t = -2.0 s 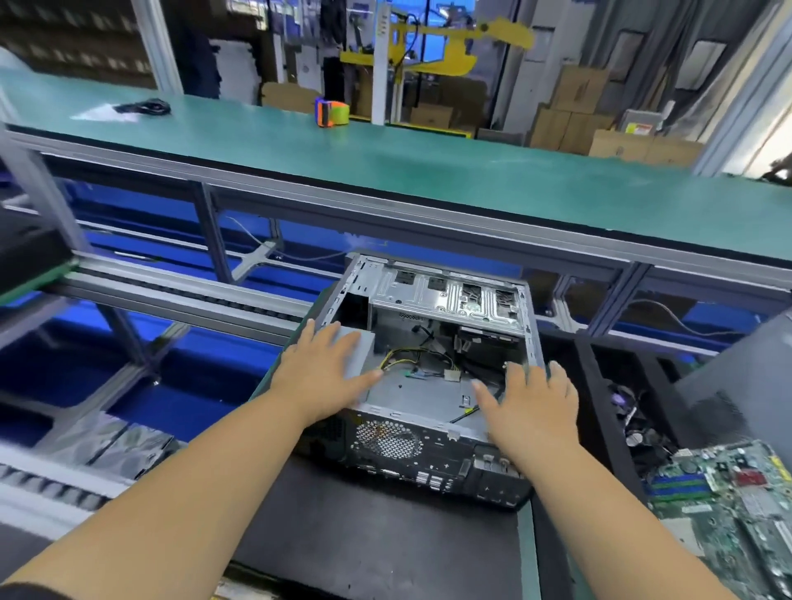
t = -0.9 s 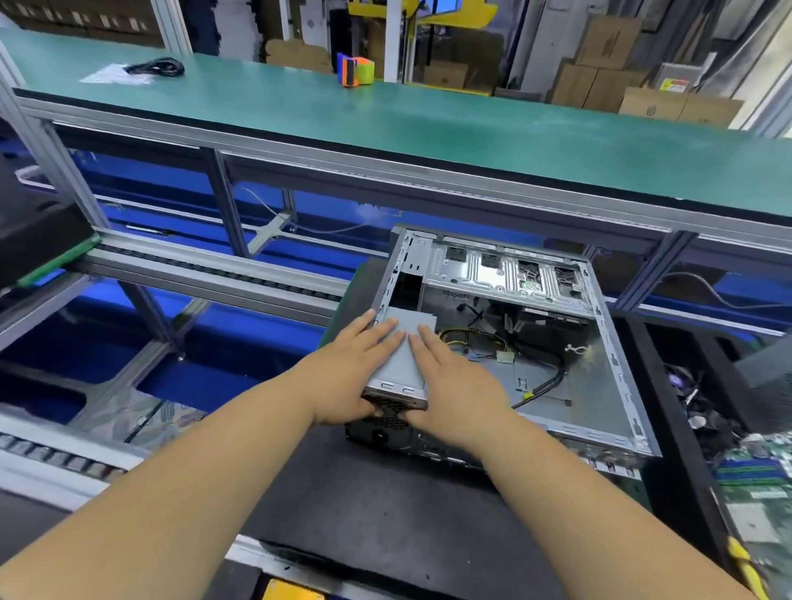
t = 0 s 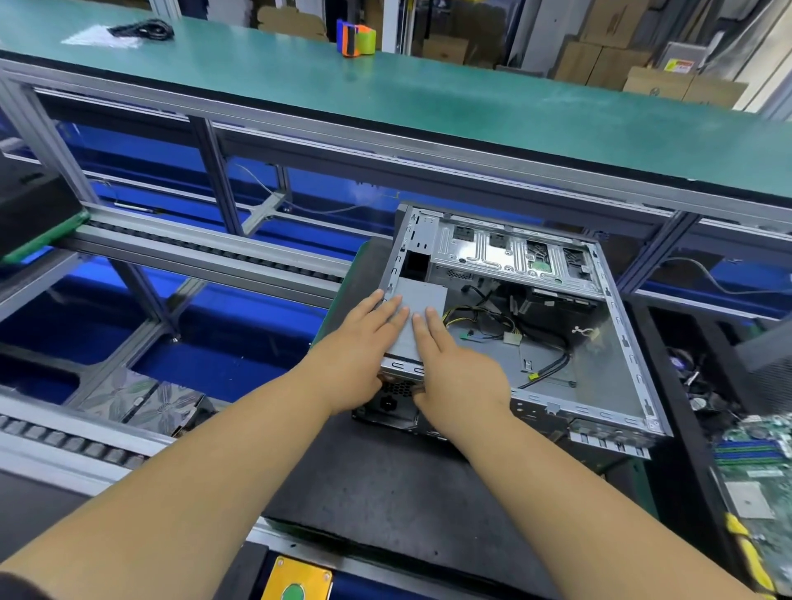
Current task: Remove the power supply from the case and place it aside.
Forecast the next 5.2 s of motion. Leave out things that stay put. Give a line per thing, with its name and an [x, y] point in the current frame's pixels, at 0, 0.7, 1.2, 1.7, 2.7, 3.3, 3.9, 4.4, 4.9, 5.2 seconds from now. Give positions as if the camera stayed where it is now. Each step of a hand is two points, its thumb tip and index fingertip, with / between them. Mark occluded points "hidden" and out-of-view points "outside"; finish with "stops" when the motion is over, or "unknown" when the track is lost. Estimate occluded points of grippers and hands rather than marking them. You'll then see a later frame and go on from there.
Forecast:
grey power supply: [413, 322] [414, 318] [414, 315] [415, 314] [415, 313] [414, 316] [414, 316] [419, 315] [448, 325] [448, 319]
left hand: [379, 371]/[404, 299] [410, 328]/[393, 267] [411, 324]/[387, 267] [415, 316]/[376, 262] [415, 306]/[376, 269] [408, 303]/[383, 298] [401, 301]/[388, 303] [421, 306]/[384, 281] [439, 313]/[416, 288] [464, 339]/[432, 283]
right hand: [415, 386]/[419, 311] [428, 323]/[438, 296] [421, 325]/[421, 303] [420, 287]/[456, 278] [419, 299]/[428, 302] [430, 288]/[430, 288] [420, 288]/[432, 288] [423, 303]/[431, 289] [460, 328]/[458, 303] [452, 322]/[452, 300]

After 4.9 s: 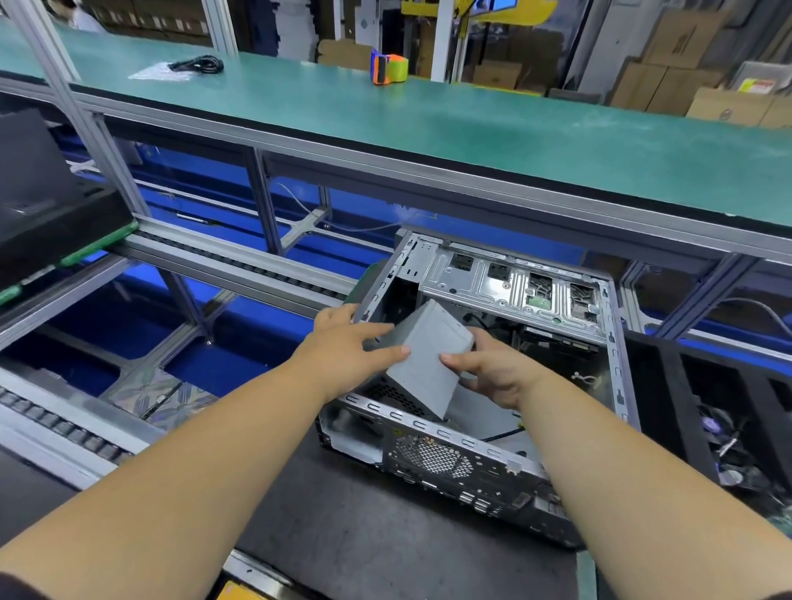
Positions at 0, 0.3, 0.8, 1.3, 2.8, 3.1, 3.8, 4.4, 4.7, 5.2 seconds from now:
grey power supply: [423, 359] [422, 353] [433, 335] [427, 329] [475, 349] [478, 372] [525, 411] [504, 309] [496, 289] [551, 311]
left hand: [406, 347]/[393, 318] [426, 378]/[407, 313] [446, 368]/[425, 277] [446, 318]/[392, 241] [431, 302]/[461, 320] [432, 316]/[471, 332] [493, 377]/[516, 363] [441, 276]/[479, 289] [434, 258]/[469, 263] [497, 275]/[531, 290]
right hand: [439, 363]/[446, 335] [429, 355]/[439, 331] [445, 325]/[439, 327] [501, 314]/[492, 318] [605, 287]/[573, 305] [562, 326]/[600, 264] [602, 307]/[612, 261] [650, 277]/[629, 319] [584, 300]/[574, 307] [627, 283]/[607, 292]

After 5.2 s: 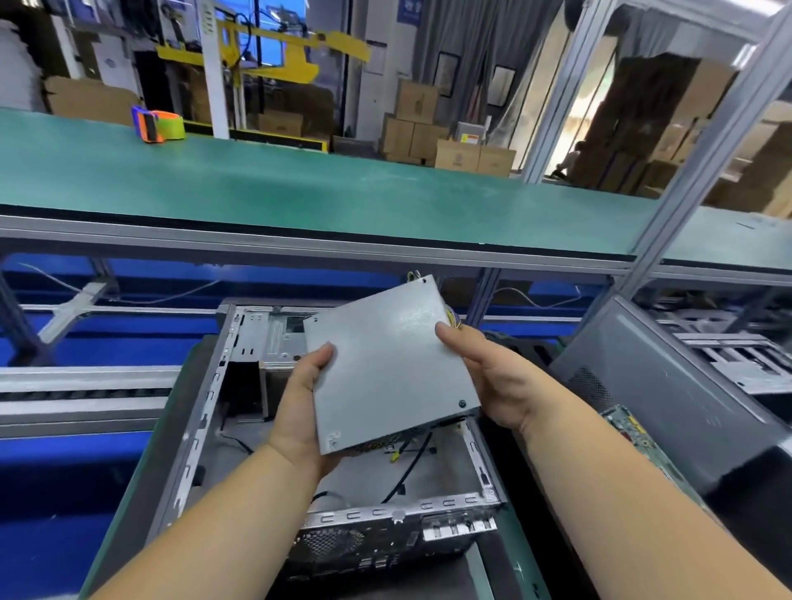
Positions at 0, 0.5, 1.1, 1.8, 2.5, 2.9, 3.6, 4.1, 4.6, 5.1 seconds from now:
grey power supply: [389, 366] [515, 343] [516, 376] [516, 308] [405, 340] [398, 366] [402, 364] [433, 371] [499, 352] [559, 383]
small clear plastic box: hidden hidden hidden [497, 408] [497, 408] [469, 413] [488, 472] [492, 488] stops
left hand: [335, 348]/[368, 350] [442, 327]/[470, 341] [436, 399]/[399, 359] [463, 348]/[440, 347] [382, 344]/[393, 340] [376, 364]/[377, 360] [375, 362]/[381, 361] [411, 369]/[410, 371] [481, 345]/[479, 347] [550, 356]/[531, 349]
right hand: [436, 333]/[424, 334] [557, 317]/[536, 330] [519, 348]/[542, 337] [553, 284]/[545, 270] [470, 329]/[458, 345] [477, 450]/[464, 434] [501, 494]/[496, 492] [505, 309]/[494, 307] [556, 283]/[512, 309] [588, 350]/[547, 340]

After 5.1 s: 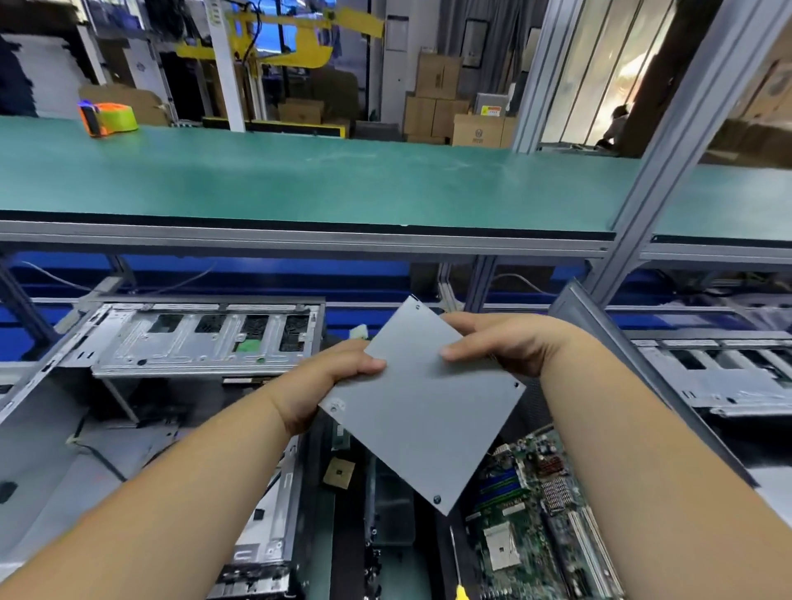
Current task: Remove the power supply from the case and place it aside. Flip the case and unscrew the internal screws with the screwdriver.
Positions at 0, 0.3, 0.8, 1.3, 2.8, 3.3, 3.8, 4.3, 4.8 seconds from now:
open computer case: [148, 439] [148, 439] [148, 439] [148, 439] [148, 439] [148, 439] [112, 481] [89, 515] [108, 512]
grey power supply: [423, 401] [417, 399] [417, 367] [403, 383] [392, 394] stops
left hand: [381, 370]/[394, 357] [376, 353]/[396, 351] [325, 368]/[311, 336] [319, 381]/[310, 344] [322, 381]/[307, 347] [102, 483]/[108, 438] outside/[4, 530] outside [69, 568]/outside
right hand: [440, 362]/[421, 345] [443, 359]/[412, 328] [404, 333]/[448, 319] [388, 349]/[439, 336] [400, 447]/[429, 426] [299, 456]/[326, 431] [223, 530]/[267, 444] [205, 596]/[248, 501] [236, 469]/[271, 418]

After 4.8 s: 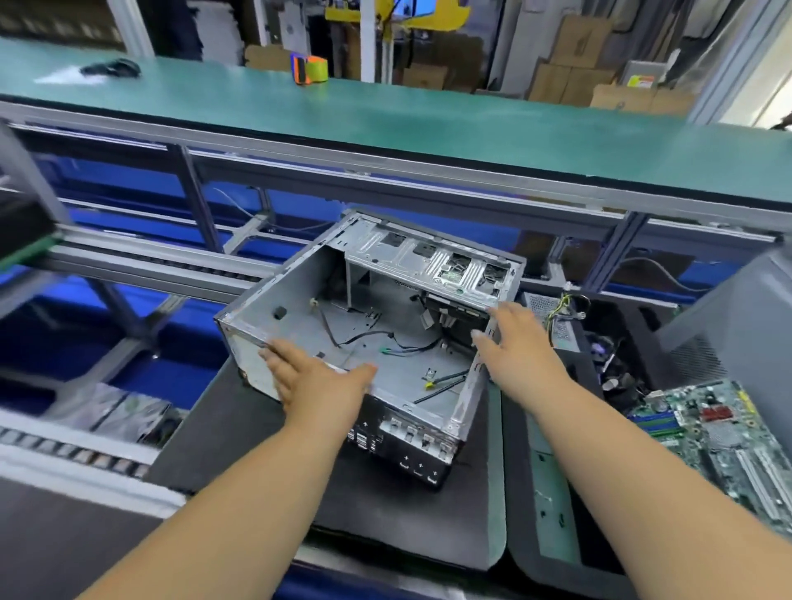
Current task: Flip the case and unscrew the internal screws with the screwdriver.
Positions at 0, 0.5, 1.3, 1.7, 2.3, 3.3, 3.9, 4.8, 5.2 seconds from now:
open computer case: [381, 340] [396, 347] [374, 334] stops
left hand: [368, 364]/[268, 338] [332, 367]/[260, 320] [299, 310]/[277, 246] [347, 336]/[356, 335] [353, 330]/[359, 335] [460, 266]/[456, 276] [510, 289]/[529, 293] [295, 283]/[304, 282] [308, 309]/[327, 308]
right hand: [474, 330]/[490, 304] [464, 352]/[483, 320] [426, 318]/[438, 335] [406, 302]/[416, 290] [407, 297]/[417, 291] [455, 274]/[461, 270] [596, 360]/[579, 338] [409, 300]/[404, 286] [395, 303]/[410, 265]

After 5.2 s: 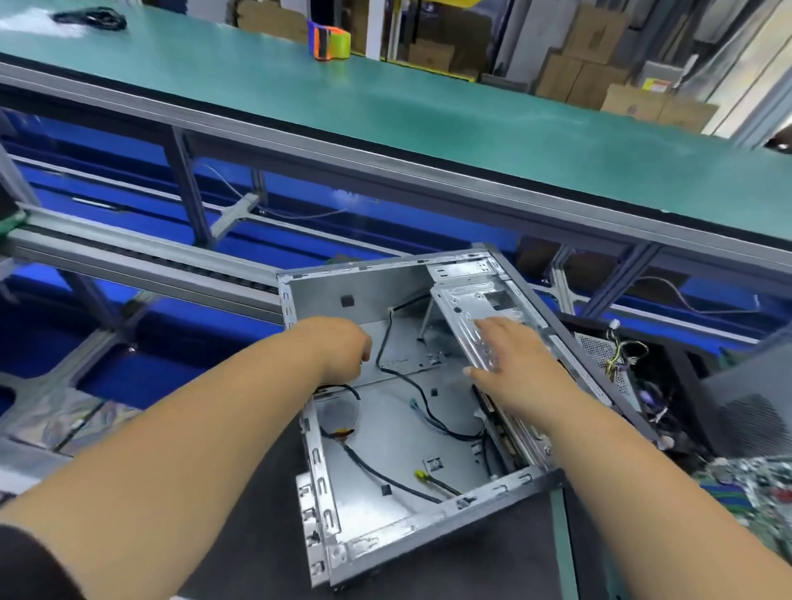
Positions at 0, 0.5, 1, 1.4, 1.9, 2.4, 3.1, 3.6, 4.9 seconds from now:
open computer case: [427, 396] [427, 396] [422, 405] [456, 429] [496, 453] [474, 459] [453, 450] [489, 464] [490, 434]
left hand: [352, 363]/[370, 357] [342, 401]/[338, 393] [354, 381]/[365, 384] [382, 433]/[394, 399] [413, 455]/[403, 456] [360, 407]/[364, 410] [345, 377]/[354, 378] [449, 480]/[414, 412] [490, 451]/[383, 431]
right hand: [463, 366]/[477, 315] [476, 367]/[503, 321] [473, 390]/[508, 327] [506, 435]/[528, 353] [537, 473]/[555, 377] [518, 490]/[545, 400] [511, 466]/[540, 425] [571, 436]/[575, 386] [571, 361]/[579, 322]

